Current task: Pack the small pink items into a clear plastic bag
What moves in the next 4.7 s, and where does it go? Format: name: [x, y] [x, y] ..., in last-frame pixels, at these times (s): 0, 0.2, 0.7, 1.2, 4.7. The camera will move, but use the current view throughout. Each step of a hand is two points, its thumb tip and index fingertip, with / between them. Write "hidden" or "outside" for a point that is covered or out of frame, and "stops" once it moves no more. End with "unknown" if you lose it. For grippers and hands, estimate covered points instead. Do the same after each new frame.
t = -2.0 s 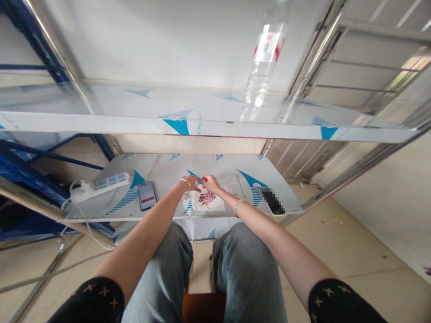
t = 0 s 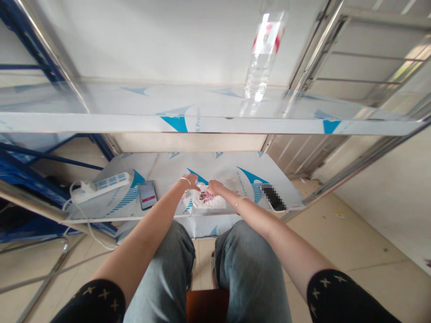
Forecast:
right hand: [207, 191]/[209, 191] [205, 186]/[207, 187] [202, 184]/[203, 186] [208, 201]/[208, 201] [206, 186]/[208, 185]

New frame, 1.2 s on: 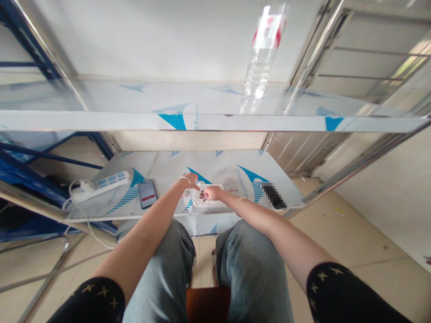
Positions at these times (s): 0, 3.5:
right hand: [208, 200]/[208, 199] [206, 185]/[208, 184]

